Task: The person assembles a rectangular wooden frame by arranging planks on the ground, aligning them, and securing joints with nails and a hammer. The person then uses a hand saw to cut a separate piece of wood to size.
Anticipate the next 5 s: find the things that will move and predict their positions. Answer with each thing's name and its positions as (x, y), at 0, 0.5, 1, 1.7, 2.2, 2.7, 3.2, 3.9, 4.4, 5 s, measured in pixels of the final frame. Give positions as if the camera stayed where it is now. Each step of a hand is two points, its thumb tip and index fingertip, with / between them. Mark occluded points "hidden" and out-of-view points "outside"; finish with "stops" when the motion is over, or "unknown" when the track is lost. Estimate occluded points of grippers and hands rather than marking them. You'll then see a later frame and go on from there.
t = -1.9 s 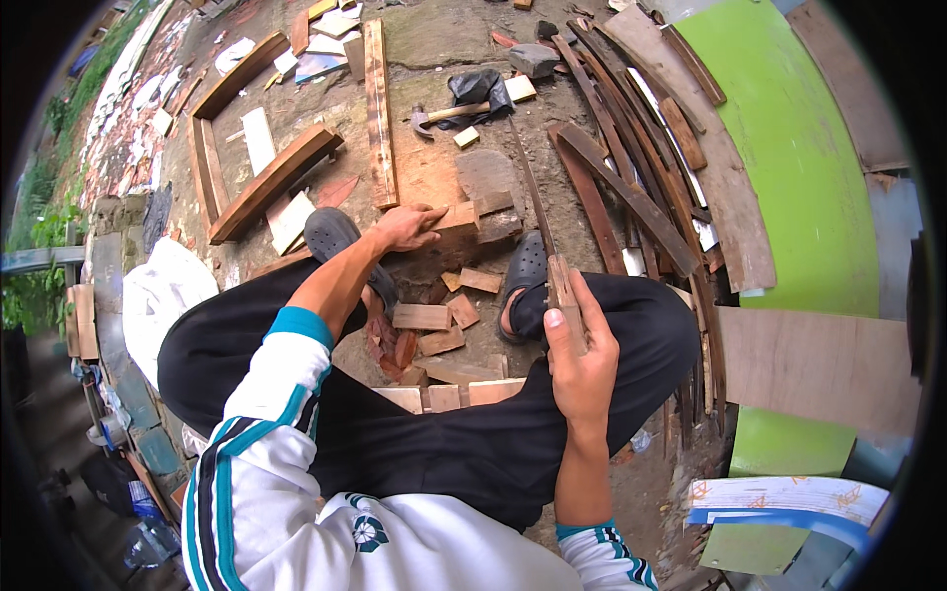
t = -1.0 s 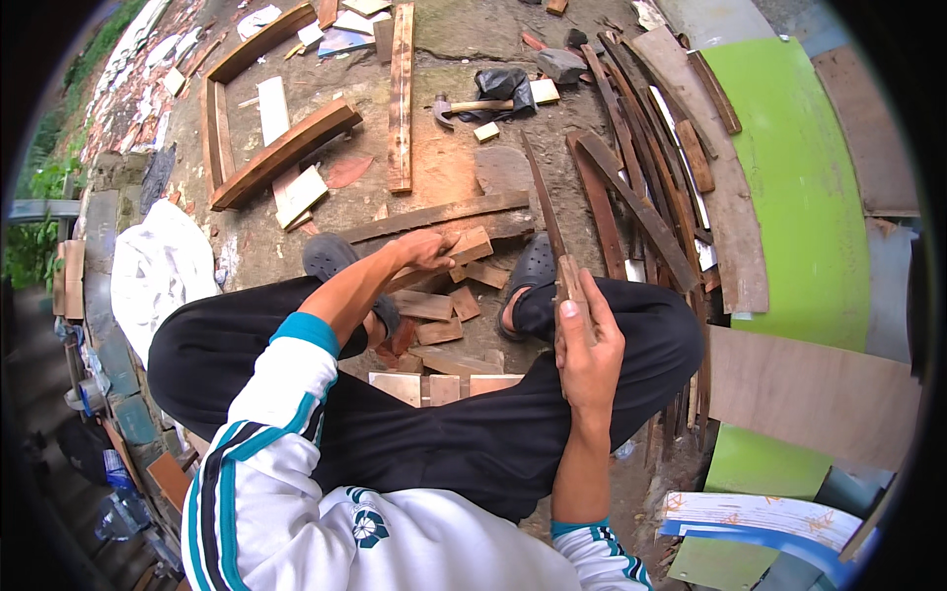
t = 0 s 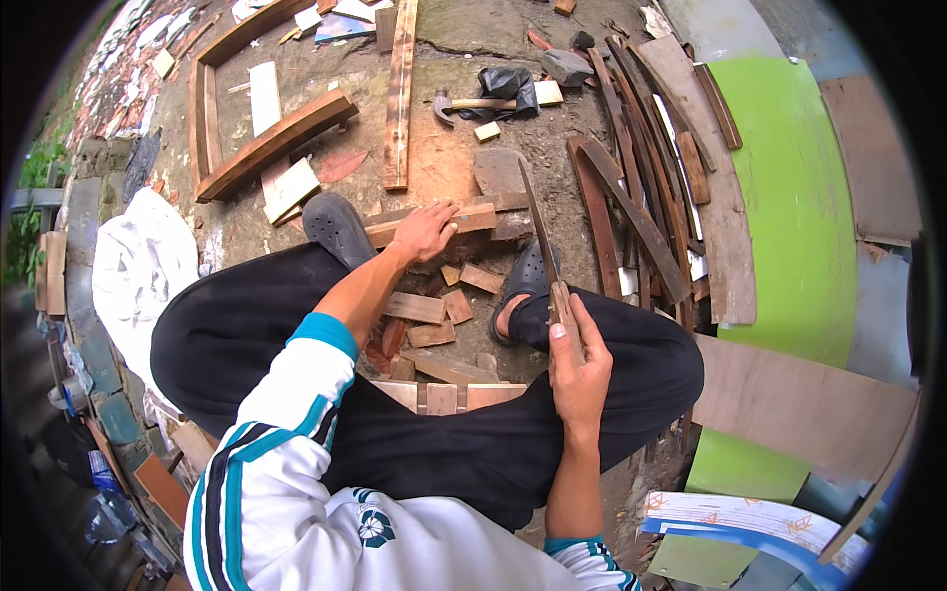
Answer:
hand saw with wooden handle: (550, 269) (485, 279) (476, 279) (466, 275) (472, 290) (473, 295) (476, 265) (479, 250) (473, 237) (474, 239)
left hand: (454, 228)/(456, 208) (467, 226)/(457, 210) (470, 226)/(461, 213) (469, 230)/(470, 213) (470, 225)/(468, 216) (468, 224)/(463, 210) (467, 222)/(460, 209) (464, 223)/(460, 210) (459, 203)/(449, 205) (457, 209)/(448, 209)
right hand: (554, 329)/(569, 302) (487, 331)/(502, 302) (468, 348)/(488, 317) (444, 352)/(482, 304) (453, 371)/(483, 331) (457, 374)/(484, 334) (467, 339)/(485, 304) (467, 316)/(487, 283) (467, 287)/(477, 259) (474, 294)/(480, 271)

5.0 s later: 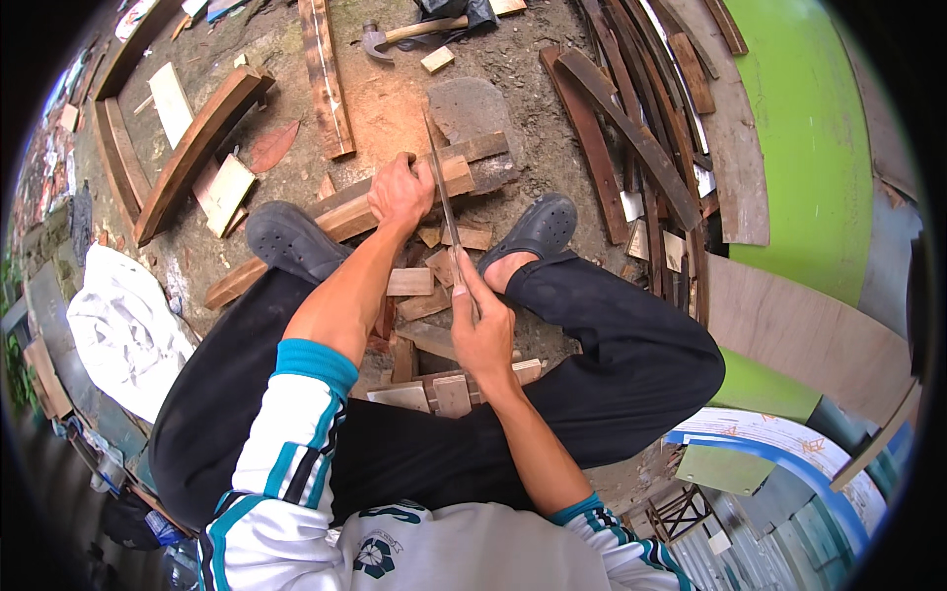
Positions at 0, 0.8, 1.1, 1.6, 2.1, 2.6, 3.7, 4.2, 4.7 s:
hand saw with wooden handle: (448, 216) (449, 226) (443, 182) (456, 253) (470, 271) (466, 264) (448, 216) (455, 235) (443, 179)
right hand: (462, 287)/(464, 253) (458, 299)/(463, 262) (448, 250)/(454, 221) (465, 308)/(474, 271) (488, 341)/(492, 308) (480, 322)/(488, 287) (467, 286)/(473, 253) (473, 310)/(479, 276) (456, 241)/(462, 214)

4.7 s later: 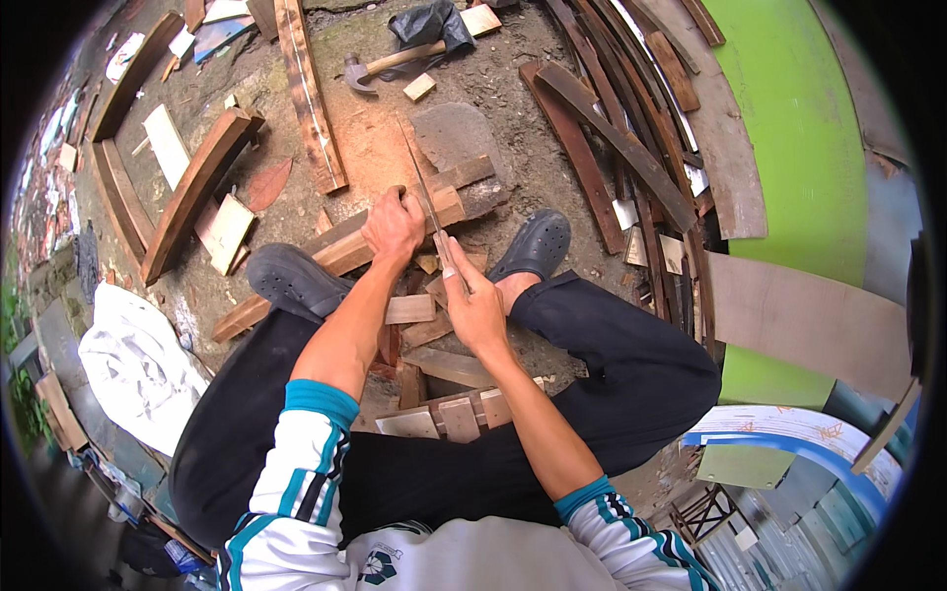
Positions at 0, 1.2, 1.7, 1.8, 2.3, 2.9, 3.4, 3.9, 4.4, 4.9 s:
hand saw with wooden handle: (431, 210) (423, 197) (427, 202) (427, 203) (438, 255) (437, 254) (433, 220) (432, 213) (435, 254) (439, 256)
long light-brown wooden beam: (343, 253) (323, 249) (330, 246) (330, 247) (331, 246) (332, 243) (332, 243) (328, 243) stops
left hand: (407, 196)/(397, 193) (368, 239)/(365, 218) (408, 228)/(387, 203) (408, 230)/(388, 205) (406, 229)/(386, 208) stops
right hand: (449, 270)/(453, 242) (433, 247)/(434, 217) (438, 242)/(443, 212) (438, 243)/(445, 214) (455, 296)/(459, 259) (441, 319)/(462, 262) (445, 279)/(451, 243) (442, 282)/(450, 241) (450, 311)/(455, 270) (446, 304)/(452, 262)

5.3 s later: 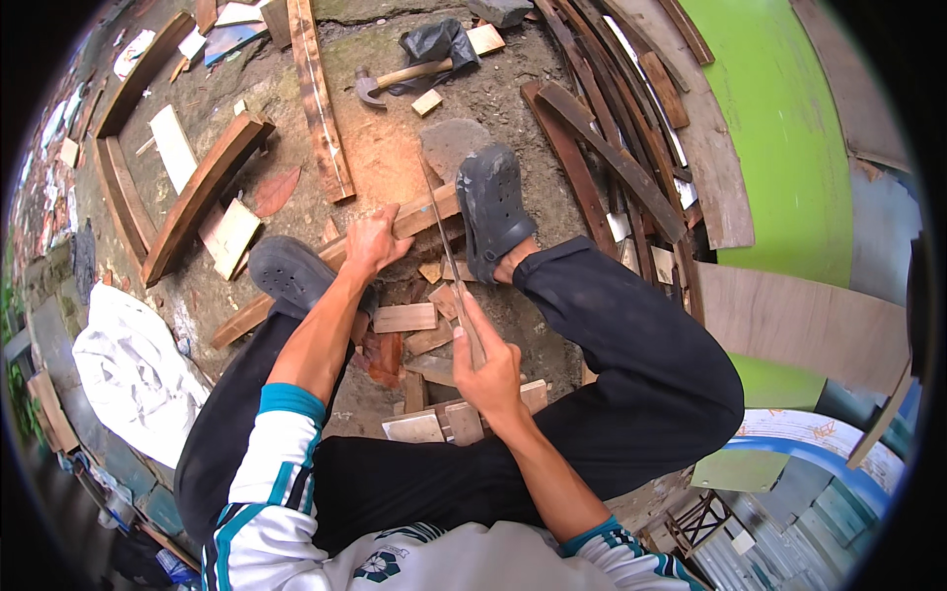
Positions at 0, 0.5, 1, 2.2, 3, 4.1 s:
hand saw with wooden handle: (450, 262) (444, 221) (443, 202) (434, 185) (440, 217) (527, 336)
left hand: (408, 240)/(394, 210) (415, 236)/(402, 204) (414, 236)/(401, 207) (416, 234)/(403, 202) (411, 237)/(398, 208) (390, 161)/(375, 153)
right hand: (459, 315)/(464, 278) (456, 262)/(462, 229) (446, 258)/(455, 227) (443, 237)/(452, 213) (449, 275)/(456, 239) (550, 430)/(563, 388)

